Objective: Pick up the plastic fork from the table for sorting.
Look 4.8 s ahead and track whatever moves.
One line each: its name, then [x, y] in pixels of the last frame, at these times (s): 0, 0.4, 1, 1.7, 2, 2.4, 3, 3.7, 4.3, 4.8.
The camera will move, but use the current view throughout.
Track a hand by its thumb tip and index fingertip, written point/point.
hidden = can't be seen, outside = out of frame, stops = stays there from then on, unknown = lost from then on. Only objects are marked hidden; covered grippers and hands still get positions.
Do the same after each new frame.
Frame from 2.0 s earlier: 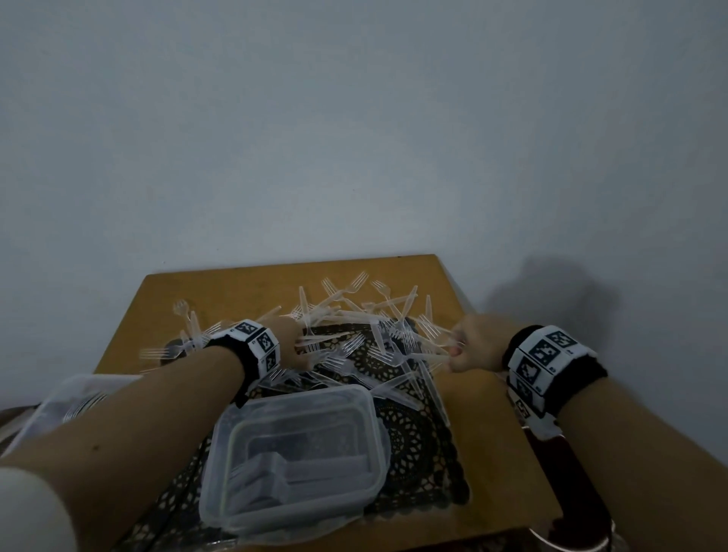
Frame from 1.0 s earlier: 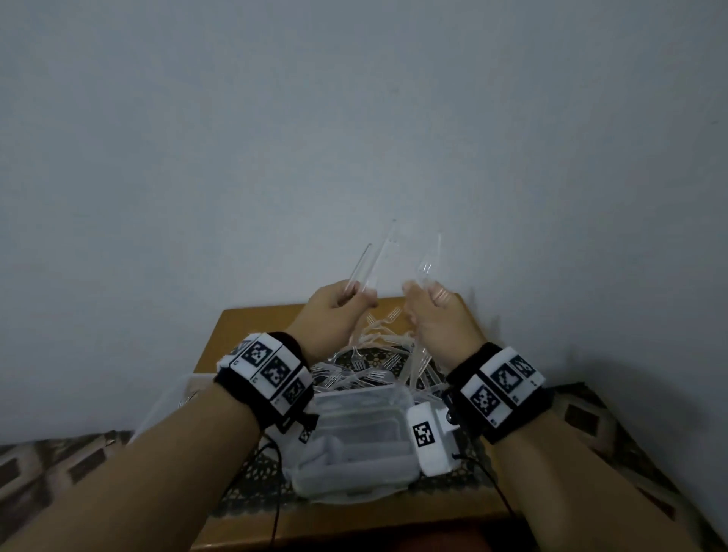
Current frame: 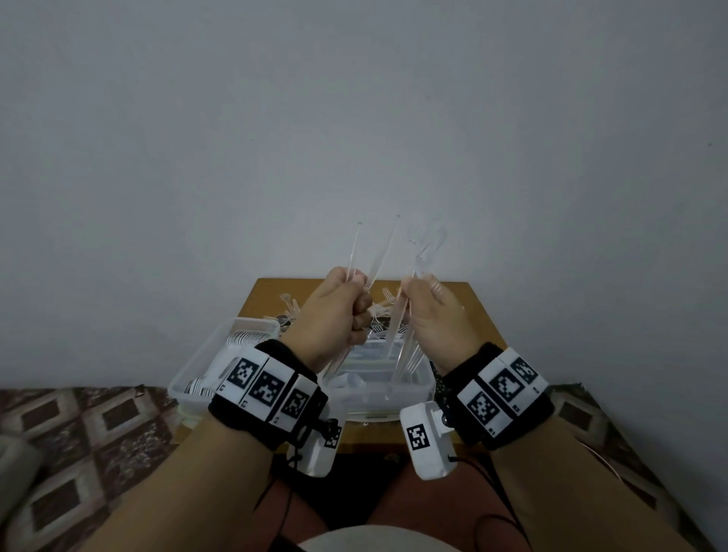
stack of clear plastic forks: [358, 285] [360, 292] [335, 283] [399, 299] [362, 301] [370, 295] [340, 304] [326, 295] [329, 306] [328, 297]
bunch of clear plastic forks: [412, 294] [406, 284] [440, 293] [432, 307] [428, 315] [412, 317] [382, 314] [376, 315] [386, 310] [376, 338]
left hand: [362, 277]/[364, 287] [365, 299]/[371, 310] [340, 268]/[360, 277] [414, 322]/[416, 304] [367, 290]/[357, 269] [362, 281]/[386, 283] [341, 284]/[344, 303] [338, 264]/[341, 285] [331, 289]/[347, 288] [335, 270]/[341, 289]
right hand: [405, 276]/[398, 299] [382, 302]/[378, 284] [419, 299]/[413, 304] [414, 293]/[400, 303] [412, 297]/[404, 313] [393, 302]/[385, 308] [359, 308]/[364, 313] [356, 321]/[357, 326] [370, 324]/[381, 347] [357, 341]/[361, 356]

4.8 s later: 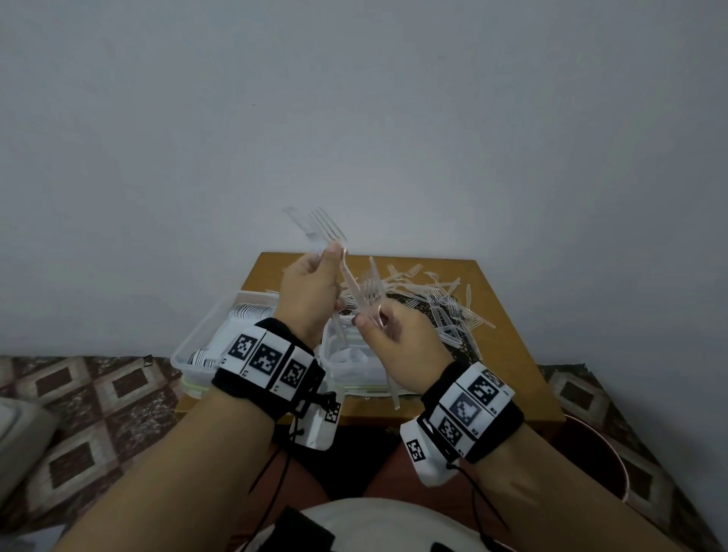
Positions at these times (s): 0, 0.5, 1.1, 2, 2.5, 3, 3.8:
stack of clear plastic forks: [329, 270] [335, 280] [364, 286] [370, 284] [362, 287] [384, 295] [350, 276]
bunch of clear plastic forks: [378, 313] [382, 311] [405, 301] [400, 296] [423, 296] [426, 303] [394, 287]
left hand: [337, 242]/[342, 263] [339, 257]/[349, 275] [395, 280]/[393, 290] [390, 273]/[385, 295] [369, 271]/[372, 287] [413, 298]/[420, 303] [364, 244]/[374, 264]
right hand: [358, 316]/[362, 331] [360, 315]/[360, 311] [381, 292]/[389, 314] [377, 300]/[389, 301] [394, 283]/[393, 297] [449, 248]/[426, 276] [382, 290]/[372, 306]

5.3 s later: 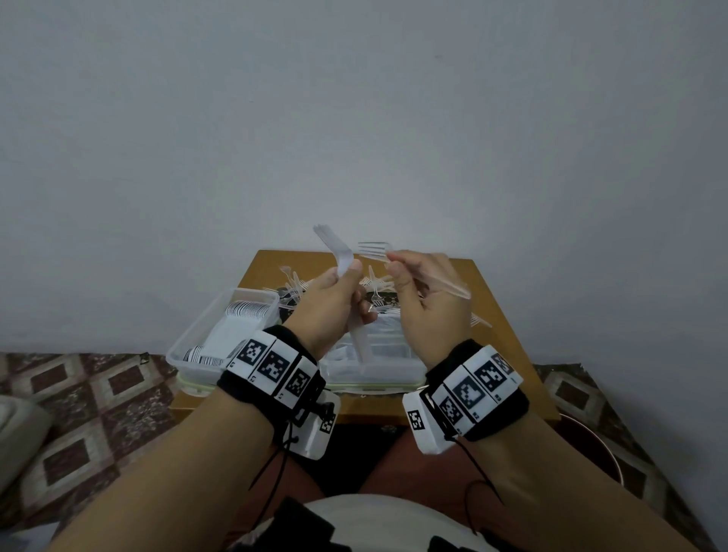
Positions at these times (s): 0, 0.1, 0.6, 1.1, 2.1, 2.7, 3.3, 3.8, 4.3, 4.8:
stack of clear plastic forks: [348, 285] [350, 285] [338, 287] [340, 281] [360, 278] [369, 338] [374, 352] stops
bunch of clear plastic forks: [414, 269] [403, 280] [374, 304] [375, 277] hidden hidden hidden hidden hidden hidden
left hand: [361, 259]/[367, 276] [363, 252]/[379, 273] [362, 260]/[351, 284] [352, 247]/[367, 264] [360, 271]/[379, 286] [365, 355]/[325, 314] [366, 357]/[325, 314] [367, 355]/[327, 312] [361, 299]/[342, 292] [345, 292]/[352, 292]
right hand: [396, 263]/[389, 255] [381, 275]/[376, 260] [369, 299]/[354, 289] [398, 270]/[368, 289] [379, 306]/[373, 280] [386, 336]/[374, 329] [389, 319]/[376, 317] [447, 319]/[458, 325] [456, 326]/[455, 324] [476, 301]/[473, 298]

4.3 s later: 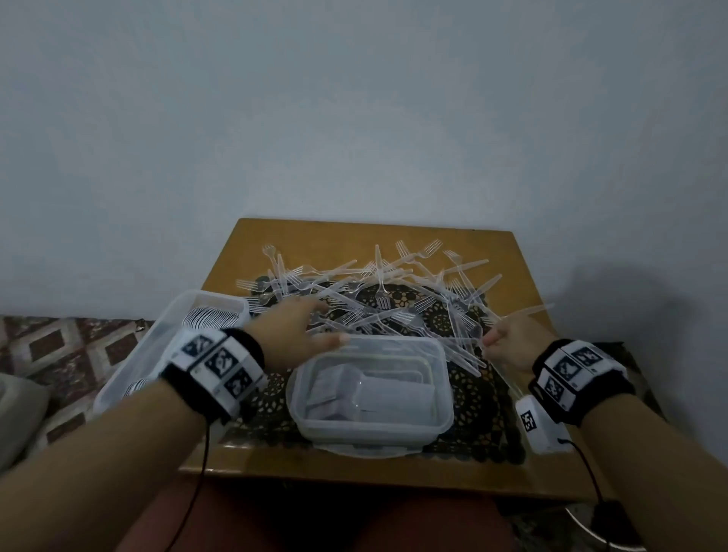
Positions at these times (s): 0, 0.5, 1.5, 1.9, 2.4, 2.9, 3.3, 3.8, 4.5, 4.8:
stack of clear plastic forks: hidden hidden [395, 262] [391, 303] [384, 301] [370, 263] [378, 241] [387, 179] [265, 261] [225, 275]
bunch of clear plastic forks: [507, 320] [510, 292] [501, 309] [517, 281] [505, 311] [483, 268] [519, 316] [505, 261] [461, 363] [435, 417]
left hand: [351, 333]/[329, 306] [338, 295]/[348, 292] [401, 263]/[397, 267] [390, 315]/[370, 306] [382, 307]/[367, 305] [363, 263]/[347, 275] [375, 252]/[366, 254] [389, 220]/[392, 211] [315, 314]/[296, 285] [301, 314]/[270, 302]
right hand: [484, 352]/[483, 349] [515, 311]/[510, 305] [499, 324]/[517, 328] [519, 287]/[525, 294] [467, 330]/[468, 321] [476, 286]/[478, 278] [515, 335]/[524, 331] [487, 274]/[501, 291] [457, 316]/[432, 351] [408, 371]/[387, 417]

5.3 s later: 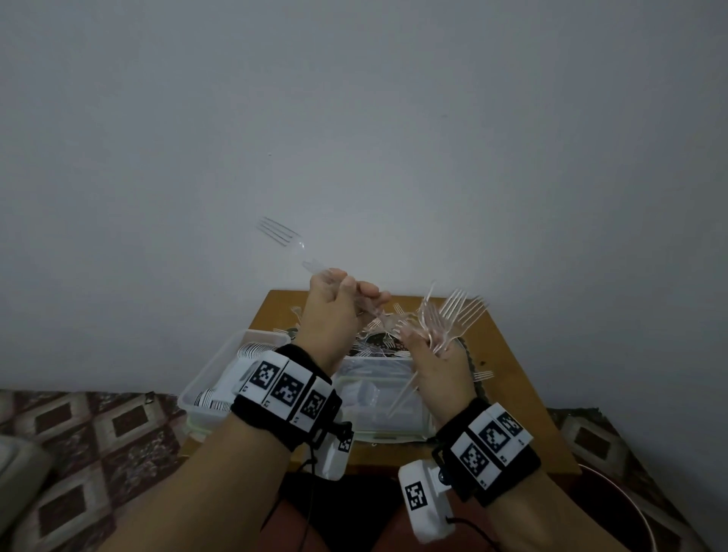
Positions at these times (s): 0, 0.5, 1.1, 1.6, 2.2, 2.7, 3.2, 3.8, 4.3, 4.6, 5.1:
stack of clear plastic forks: [323, 273] [358, 303] [378, 332] [370, 311] [380, 315] [368, 307] [337, 303] [351, 303] [383, 310] [367, 319] [381, 317]
bunch of clear plastic forks: [438, 336] [451, 331] [453, 335] [445, 330] [424, 337] [416, 343] [461, 328] [430, 336] [417, 342] [407, 343] [436, 337]
left hand: [342, 276]/[346, 274] [362, 299]/[345, 329] [380, 332]/[374, 339] [369, 314]/[376, 340] [392, 316]/[398, 330] [382, 315]/[384, 328] [351, 299]/[347, 321] [355, 301]/[377, 313] [383, 316]/[410, 328] [370, 318]/[389, 337] [381, 323]/[396, 329]
right hand: [405, 327]/[408, 327] [417, 337]/[418, 338] [424, 320]/[423, 344] [434, 306]/[429, 320] [411, 313]/[391, 318] [401, 322]/[385, 324] [438, 312]/[429, 320] [403, 328]/[400, 341] [390, 333]/[381, 339] [383, 336]/[374, 343] [427, 325]/[417, 325]

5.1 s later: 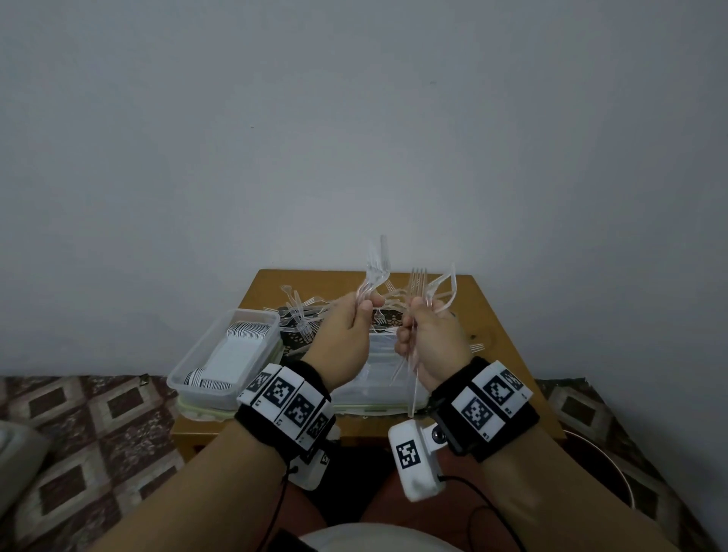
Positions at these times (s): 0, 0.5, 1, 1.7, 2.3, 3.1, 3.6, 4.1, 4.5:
stack of clear plastic forks: [367, 290] [379, 300] [385, 303] [385, 302] [381, 291] [373, 291] [372, 293] [377, 304] [388, 324]
bunch of clear plastic forks: [423, 310] [431, 313] [425, 314] [424, 296] [422, 309] [425, 321] [400, 312] hidden hidden
left hand: [368, 297]/[383, 302] [380, 305]/[376, 323] [388, 314]/[381, 327] [381, 300]/[387, 323] [386, 295]/[388, 317] [375, 288]/[370, 321] [373, 299]/[373, 320] [378, 320]/[376, 327] [389, 333]/[380, 346]
right hand: [414, 298]/[404, 298] [404, 294]/[402, 302] [405, 291]/[395, 305] [405, 270]/[391, 292] [410, 280]/[391, 293] [416, 275]/[393, 299] [403, 295]/[395, 294] [397, 297]/[387, 302] [387, 298]/[388, 291]

